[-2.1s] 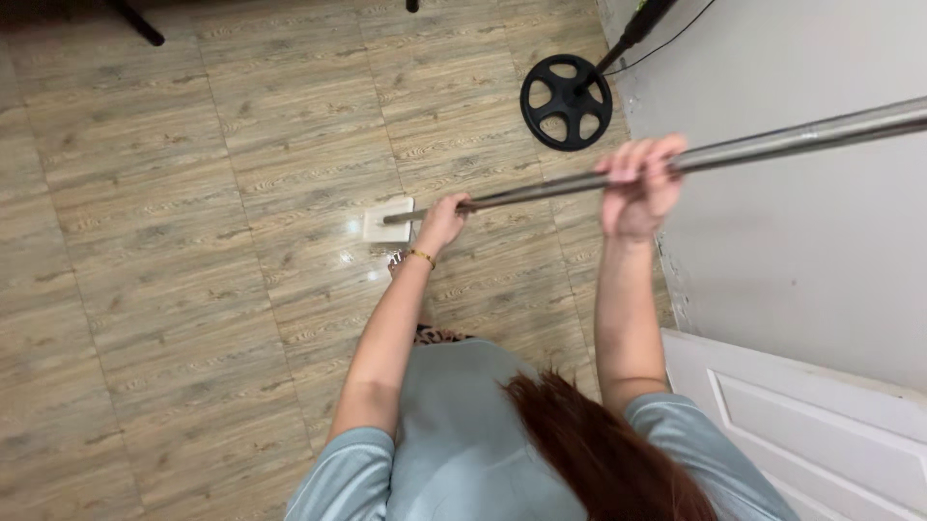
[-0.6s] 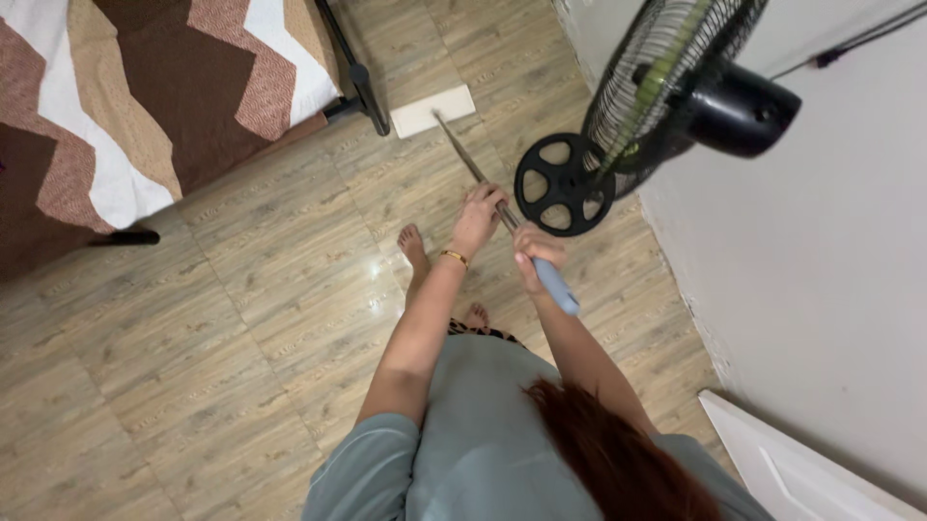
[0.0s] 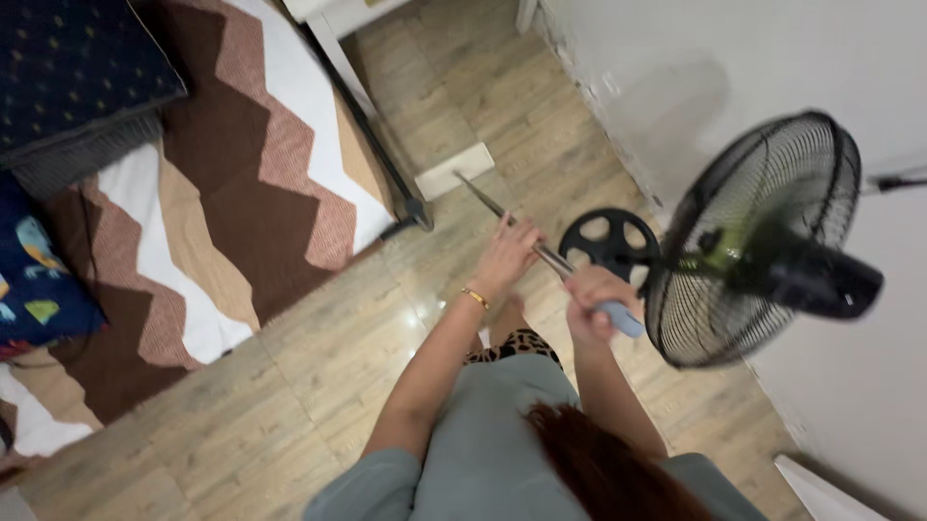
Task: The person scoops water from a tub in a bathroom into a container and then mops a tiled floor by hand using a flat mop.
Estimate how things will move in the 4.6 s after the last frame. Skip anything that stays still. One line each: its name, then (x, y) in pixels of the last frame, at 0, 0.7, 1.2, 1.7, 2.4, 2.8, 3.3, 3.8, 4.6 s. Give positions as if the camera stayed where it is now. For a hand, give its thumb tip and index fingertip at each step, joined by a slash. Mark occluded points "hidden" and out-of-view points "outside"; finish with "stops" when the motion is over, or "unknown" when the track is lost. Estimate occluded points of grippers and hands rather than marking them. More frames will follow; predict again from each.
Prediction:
flat mop with metal pole: (521, 232) (433, 7) outside outside outside (556, 107) (411, 74) (498, 93) (517, 147)
left hand: (540, 254)/(541, 239) (441, 117)/(428, 77) (456, 125)/(446, 81) (481, 135)/(482, 88) (523, 116)/(536, 66) (546, 144)/(561, 138) (406, 112)/(422, 78) (498, 157)/(521, 127) (517, 204)/(515, 193)
right hand: (599, 319)/(588, 300) (466, 65)/(466, 77) (508, 48)/(511, 60) (533, 49)/(533, 53) (610, 63)/(616, 83) (634, 110)/(630, 133) (421, 106)/(424, 117) (509, 119)/(515, 145) (466, 170)/(467, 204)

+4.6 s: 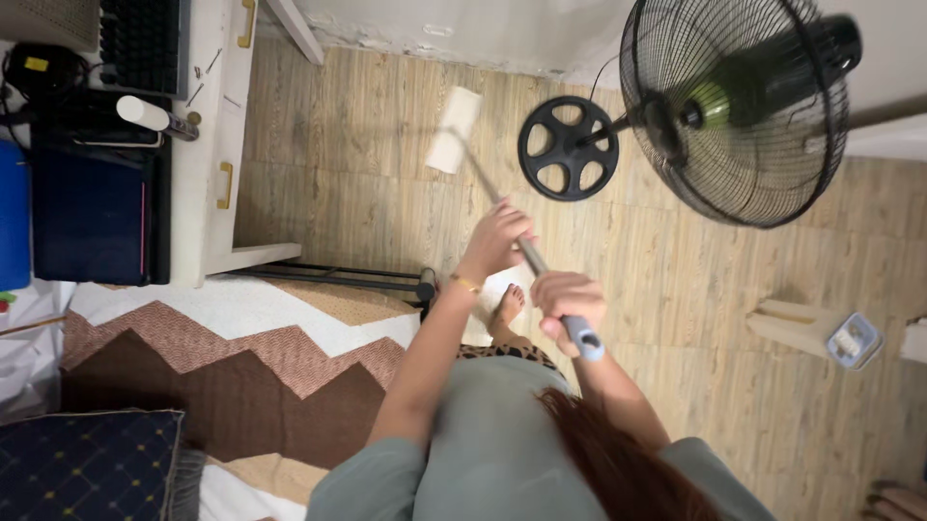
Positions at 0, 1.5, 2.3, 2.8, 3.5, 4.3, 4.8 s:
flat mop with metal pole: (507, 220) (649, 440) outside outside outside (843, 445) outside
left hand: (532, 237)/(524, 234) (640, 406)/(626, 412) (666, 508)/(660, 509) outside outside outside (846, 381)/(849, 379)
right hand: (543, 319)/(554, 324) outside outside outside outside (829, 433)/(821, 427) outside

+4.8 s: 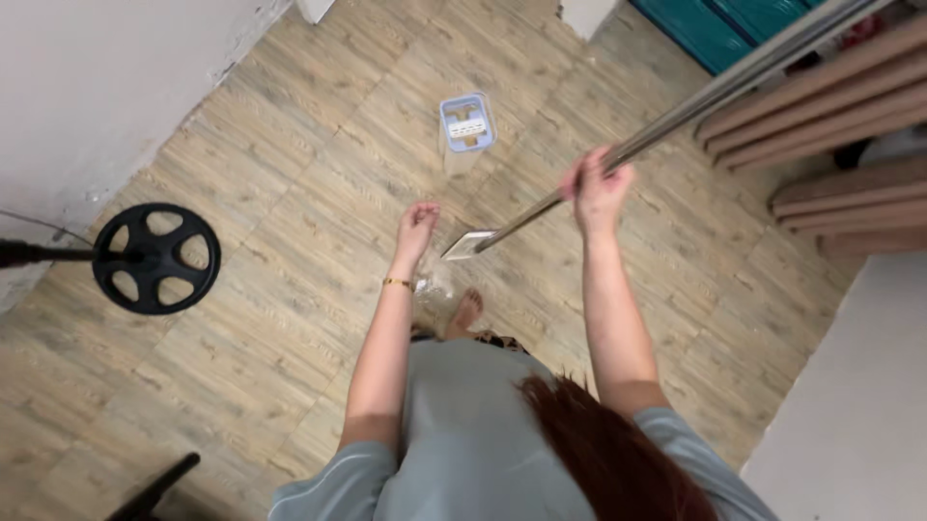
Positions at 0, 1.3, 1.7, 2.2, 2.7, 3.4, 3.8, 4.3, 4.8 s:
flat mop with metal pole: (565, 192) (531, 26) outside outside outside outside (442, 159) (414, 272) (378, 248)
left hand: (434, 204)/(436, 199) (439, 112)/(439, 113) (457, 125)/(457, 125) (465, 121)/(465, 121) (468, 135)/(469, 134) (467, 139)/(460, 133) (464, 159)/(435, 159) (425, 270)/(407, 273) (388, 232)/(376, 228)
right hand: (596, 143)/(593, 154) (492, 42)/(494, 48) outside outside outside/(512, 14) outside (419, 129)/(438, 137) (398, 46)/(405, 83) (381, 156)/(359, 141)

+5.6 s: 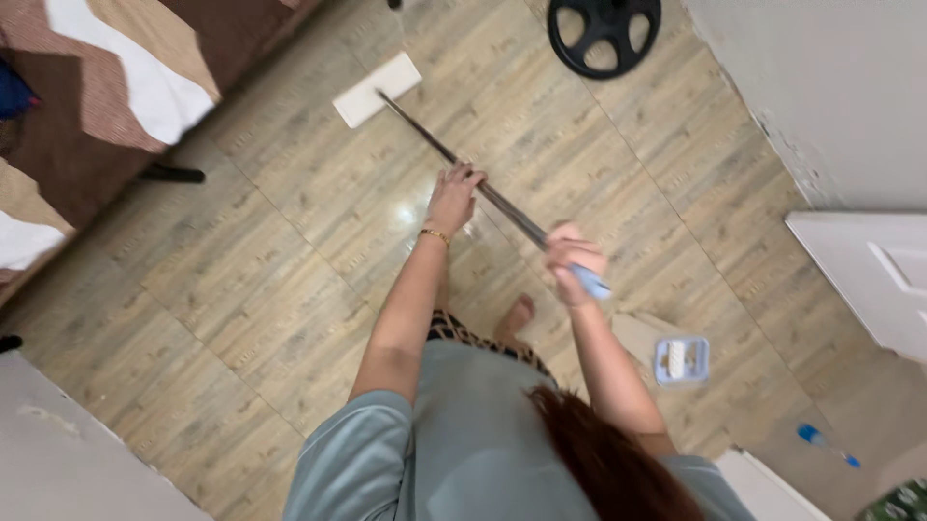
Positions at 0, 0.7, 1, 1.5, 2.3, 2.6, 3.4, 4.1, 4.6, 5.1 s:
flat mop with metal pole: (481, 185) (467, 222) (554, 371) (455, 385) (295, 353) (343, 465) (196, 499) outside outside outside
left hand: (467, 199)/(482, 179) (467, 240)/(484, 218) (559, 368)/(565, 351) (470, 352)/(480, 349) (332, 328)/(323, 324) (390, 422)/(379, 416) (274, 449)/(258, 434) (226, 468)/(219, 465) outside (67, 489)/(40, 475)
right hand: (552, 272)/(555, 270) (525, 304)/(522, 308) (665, 516)/(663, 517) outside (286, 474)/(310, 477) outside outside outside outside outside

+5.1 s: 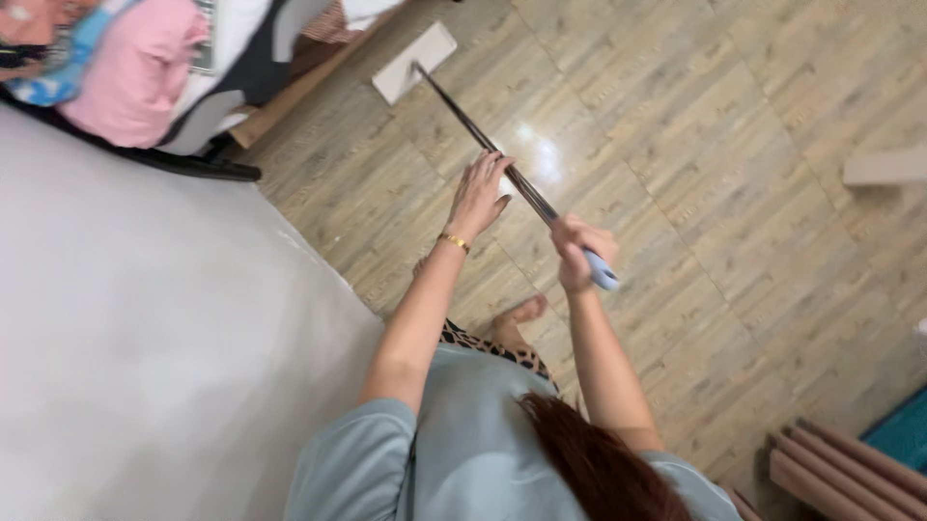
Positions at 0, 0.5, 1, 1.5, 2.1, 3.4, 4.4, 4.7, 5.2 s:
flat mop with metal pole: (500, 159) (447, 159) (417, 216) (388, 270) (617, 453) (750, 370) (850, 321) (841, 277) outside
left hand: (508, 197)/(510, 161) (474, 212)/(464, 159) (434, 219)/(429, 218) (404, 254)/(396, 256) (608, 410)/(597, 416) (695, 337)/(693, 340) (771, 297)/(765, 292) (772, 254)/(762, 251) outside
right hand: (568, 244)/(573, 255) (503, 249)/(521, 265) (489, 285)/(500, 302) (440, 359)/(460, 365) outside (877, 511)/(861, 514) outside outside outside

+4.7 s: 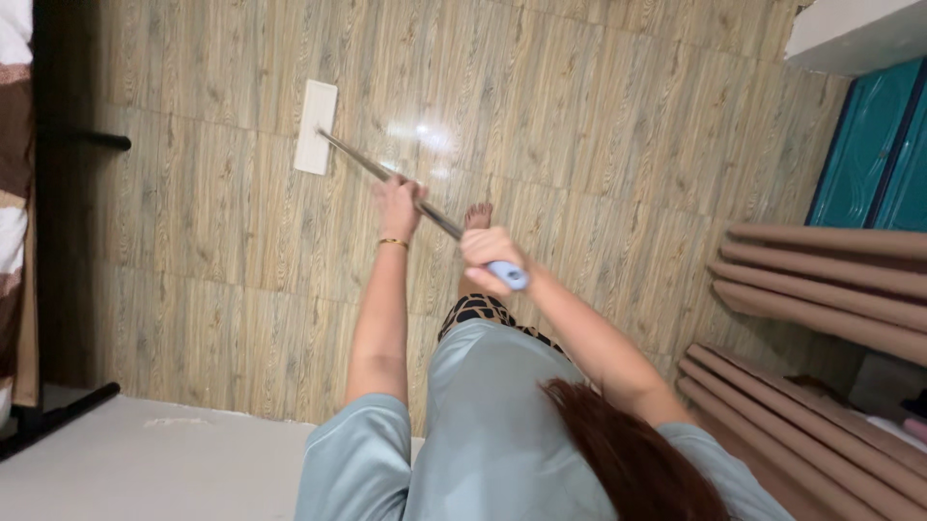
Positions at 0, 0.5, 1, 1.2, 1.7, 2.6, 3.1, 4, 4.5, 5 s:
flat mop with metal pole: (417, 203) (627, 114) (614, 38) (605, 28) outside outside outside outside outside outside
left hand: (423, 189)/(417, 193) (629, 129)/(620, 138) (621, 35)/(616, 44) (619, 20)/(608, 30) outside outside outside outside outside outside
right hand: (469, 273)/(491, 272) (729, 112)/(742, 148) outside (694, 36)/(695, 33) (628, 43)/(646, 5) outside outside outside outside outside

